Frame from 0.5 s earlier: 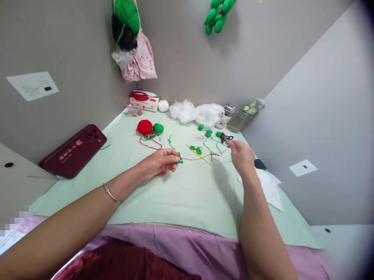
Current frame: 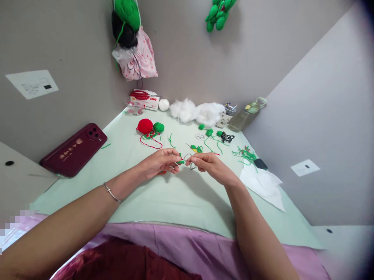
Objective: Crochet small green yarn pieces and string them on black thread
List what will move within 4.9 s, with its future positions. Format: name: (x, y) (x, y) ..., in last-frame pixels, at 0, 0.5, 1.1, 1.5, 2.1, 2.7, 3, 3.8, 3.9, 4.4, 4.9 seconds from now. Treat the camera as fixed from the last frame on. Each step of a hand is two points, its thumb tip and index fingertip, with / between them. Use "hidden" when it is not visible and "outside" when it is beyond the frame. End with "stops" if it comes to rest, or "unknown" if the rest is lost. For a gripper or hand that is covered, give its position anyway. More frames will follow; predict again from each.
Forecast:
small green and red crochet piece: (181, 159) (180, 159) (180, 160) (180, 160) (181, 161) (181, 162) (181, 162) (180, 158) (179, 154) stops
black thread with needle: (189, 160) (197, 159) (206, 156) (215, 156) (189, 165) (192, 162) (194, 161) (194, 162) (192, 164) (182, 167) (181, 168)
right hand: (191, 157)/(187, 166) (206, 146)/(205, 154) (224, 142)/(221, 147) (234, 142)/(229, 146) (191, 153)/(184, 161) (193, 154)/(194, 164) (195, 151)/(197, 162) (199, 147)/(195, 151) (201, 146)/(195, 151) (186, 159)/(186, 164) (185, 161)/(185, 167)

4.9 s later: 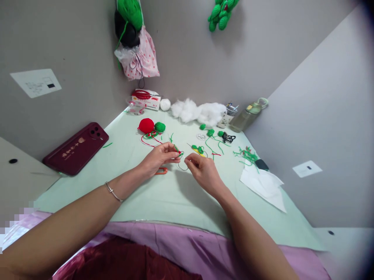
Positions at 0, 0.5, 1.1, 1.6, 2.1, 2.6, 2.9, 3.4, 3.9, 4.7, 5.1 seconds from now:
black thread with needle: (182, 167) (182, 168) (184, 169) (190, 166) (192, 165) (203, 156) (196, 162) (199, 154) (190, 161) (203, 159) (205, 160)
left hand: (181, 153)/(177, 153) (183, 160)/(179, 155) (183, 159)/(180, 157) (183, 156)/(181, 154) (186, 158)/(182, 156) (184, 158)/(183, 157) (184, 157)/(182, 156) (183, 157)/(181, 155) (185, 157)/(182, 155) (183, 158)/(182, 156) (185, 160)/(183, 158)
right hand: (187, 161)/(186, 167) (187, 164)/(189, 170) (184, 159)/(186, 166) (190, 153)/(188, 157) (203, 144)/(204, 147) (251, 135)/(255, 147) (214, 142)/(209, 144) (218, 149)/(213, 153) (195, 150)/(186, 153) (218, 152)/(214, 156) (216, 146)/(213, 148)

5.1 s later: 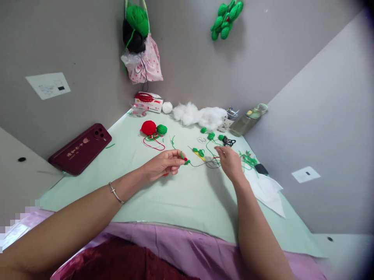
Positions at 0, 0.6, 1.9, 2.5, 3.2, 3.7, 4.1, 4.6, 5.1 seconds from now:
small green and red crochet piece: (185, 159) (185, 160) (189, 163) (182, 152) (182, 152) (183, 155) stops
black thread with needle: (206, 163) (191, 170) (195, 174) (193, 168) stops
left hand: (186, 162)/(184, 160) (186, 163)/(185, 162) (188, 164)/(189, 162) (183, 153)/(178, 152) (184, 154)/(178, 154) (184, 156)/(181, 158) stops
right hand: (217, 149)/(213, 151) (190, 161)/(187, 170) (190, 160)/(194, 172) (207, 150)/(205, 151) (191, 160)/(188, 163) stops

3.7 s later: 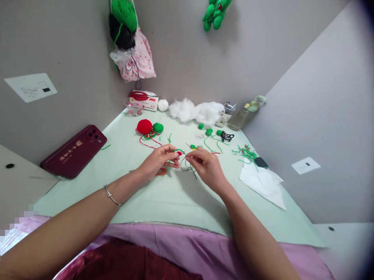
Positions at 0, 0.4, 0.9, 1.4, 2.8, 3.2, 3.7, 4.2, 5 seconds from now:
small green and red crochet piece: (179, 152) (179, 152) (181, 154) (181, 153) hidden (166, 140) (171, 145) (174, 149) (156, 137)
black thread with needle: (188, 166) (188, 166) (189, 166) (189, 165) hidden (182, 154) (190, 161) (191, 157) (224, 140)
left hand: (181, 153)/(178, 155) (179, 152)/(179, 155) (181, 153)/(181, 157) (181, 153)/(180, 157) (181, 164)/(178, 161) (168, 139)/(164, 139) (175, 147)/(171, 148) (177, 149)/(174, 151) (160, 136)/(156, 137)
right hand: (188, 158)/(185, 161) (188, 158)/(186, 160) (187, 158)/(186, 160) (187, 157)/(185, 158) (179, 162)/(177, 166) (247, 134)/(246, 134) (204, 143)/(200, 143) (190, 152)/(189, 158) (340, 143)/(333, 156)

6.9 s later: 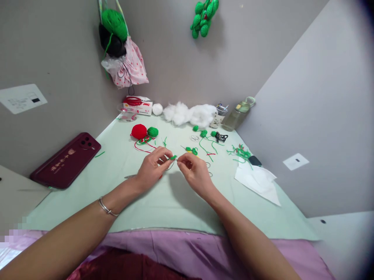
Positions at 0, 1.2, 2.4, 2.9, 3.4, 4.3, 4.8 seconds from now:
small green and red crochet piece: (174, 158) (175, 159) (176, 161) (177, 162) (176, 161) (167, 148) (162, 143)
black thread with needle: (208, 169) (189, 166) (185, 174) (189, 166) (181, 171) (185, 170) (178, 172)
orange thread snips: (131, 177) (131, 177) (131, 177) (131, 177) (131, 177) (144, 179) (180, 172)
left hand: (174, 161)/(173, 160) (175, 160)/(172, 158) (176, 160)/(176, 160) (177, 164)/(174, 160) (177, 161)/(173, 160) (167, 148)/(164, 146) (163, 143)/(159, 142)
right hand: (179, 163)/(179, 166) (221, 142)/(216, 139) (182, 167)/(175, 164) (194, 158)/(195, 161) (179, 163)/(177, 165) (154, 183)/(150, 180) (189, 169)/(179, 169)

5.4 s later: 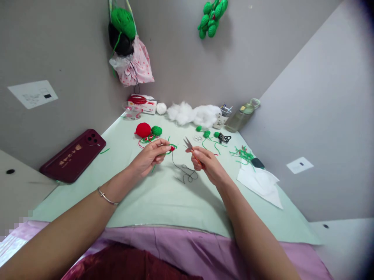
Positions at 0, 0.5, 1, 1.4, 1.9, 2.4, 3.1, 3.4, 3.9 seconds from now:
small green and red crochet piece: (172, 148) (179, 159) (176, 153) (176, 153) (177, 154) (176, 152) (177, 155) stops
orange thread snips: (193, 151) (198, 154) (194, 151) (190, 156) (189, 155) (187, 160) (188, 157) stops
left hand: (173, 147)/(170, 147) (182, 158)/(177, 158) (176, 152)/(172, 153) (177, 152)/(173, 153) (178, 153)/(173, 155) (177, 151)/(174, 152) (177, 154)/(176, 155) stops
right hand: (193, 152)/(188, 153) (183, 158)/(185, 161) (195, 149)/(188, 157) (188, 155)/(185, 161) (187, 157)/(185, 162) (185, 163)/(184, 168) (187, 158)/(187, 163) (187, 159)/(189, 164) (188, 157)/(191, 165)

